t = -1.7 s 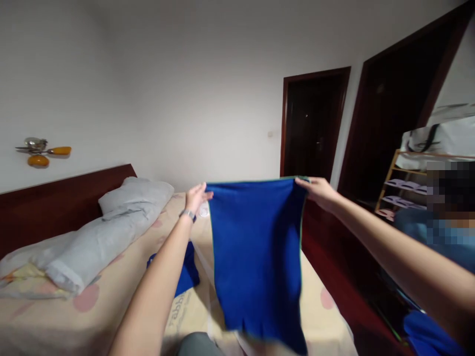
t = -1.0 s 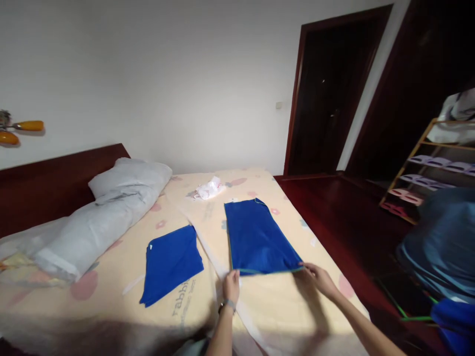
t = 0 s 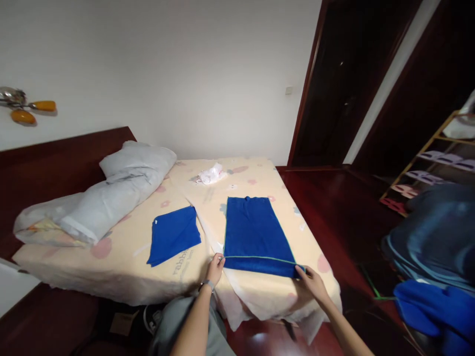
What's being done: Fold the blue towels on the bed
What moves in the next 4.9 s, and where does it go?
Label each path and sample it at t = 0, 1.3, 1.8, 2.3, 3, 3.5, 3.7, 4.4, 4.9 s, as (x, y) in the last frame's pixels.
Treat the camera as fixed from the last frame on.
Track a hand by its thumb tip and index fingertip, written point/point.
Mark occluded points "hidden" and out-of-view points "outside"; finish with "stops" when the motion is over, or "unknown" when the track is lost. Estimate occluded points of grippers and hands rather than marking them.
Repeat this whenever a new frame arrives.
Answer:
blue towel with green trim: (254, 235) (254, 243) (254, 245) (255, 246) (255, 247) (255, 246) (255, 247) (255, 239) (254, 238)
left hand: (223, 260)/(225, 260) (222, 271)/(220, 272) (224, 270)/(222, 271) (221, 269)/(222, 270) (221, 270)/(221, 271) (219, 273)/(220, 274) (222, 286)/(226, 276) (224, 266)/(223, 266) (221, 257)/(222, 258)
right hand: (296, 269)/(295, 274) (296, 276)/(301, 285) (298, 273)/(299, 281) (301, 277)/(308, 288) (303, 275)/(305, 281) (304, 282)/(306, 281) (305, 295)/(300, 282) (297, 262)/(296, 265) (297, 258)/(295, 261)

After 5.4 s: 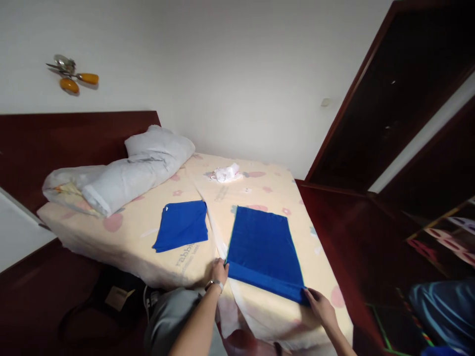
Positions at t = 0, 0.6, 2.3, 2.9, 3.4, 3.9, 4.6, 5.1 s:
blue towel with green trim: (263, 252) (265, 255) (265, 249) (263, 246) (264, 246) (266, 263) (267, 258) (267, 262)
left hand: (226, 264)/(225, 265) (227, 272)/(224, 269) (229, 256)/(230, 263) (229, 253)/(228, 255) (232, 257)/(229, 260) (230, 268)/(225, 273) (229, 276)/(231, 275) (228, 281)/(231, 277)
right hand: (305, 288)/(305, 291) (310, 294)/(307, 295) (308, 279)/(306, 283) (302, 276)/(305, 279) unknown

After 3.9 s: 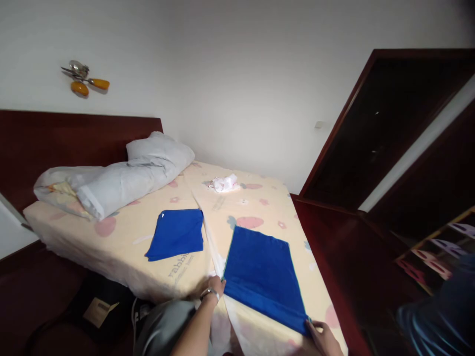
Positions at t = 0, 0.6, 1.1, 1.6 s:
left hand: (225, 280)/(220, 285) (224, 288)/(226, 288) (222, 294)/(226, 290) (226, 272)/(227, 273)
right hand: (308, 318)/(312, 325) (308, 315)/(305, 316) unknown

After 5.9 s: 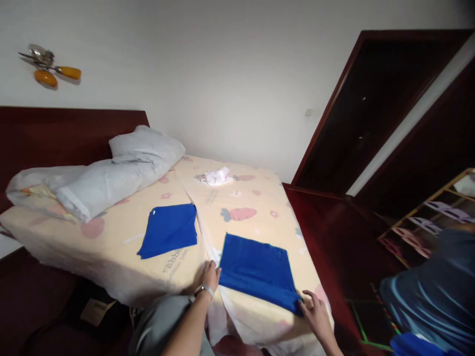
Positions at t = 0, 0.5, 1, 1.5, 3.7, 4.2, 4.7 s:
blue towel with green trim: (257, 271) (258, 265) (257, 260) (260, 269) (260, 272) (260, 259) (259, 268)
left hand: (219, 269)/(218, 266) (221, 270)/(224, 267) (226, 256)/(223, 263) (225, 263)/(220, 259) (224, 268)/(229, 259) (229, 249)/(227, 255) (225, 251)/(224, 251)

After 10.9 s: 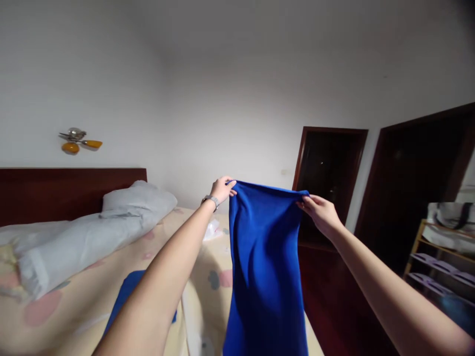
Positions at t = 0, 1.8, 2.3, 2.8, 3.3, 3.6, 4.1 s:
plain royal blue towel: (266, 269) (243, 332) (244, 346) (245, 336) stops
left hand: (238, 181)/(236, 184) outside outside outside outside outside outside
right hand: (303, 197)/(303, 198) outside outside outside outside outside outside

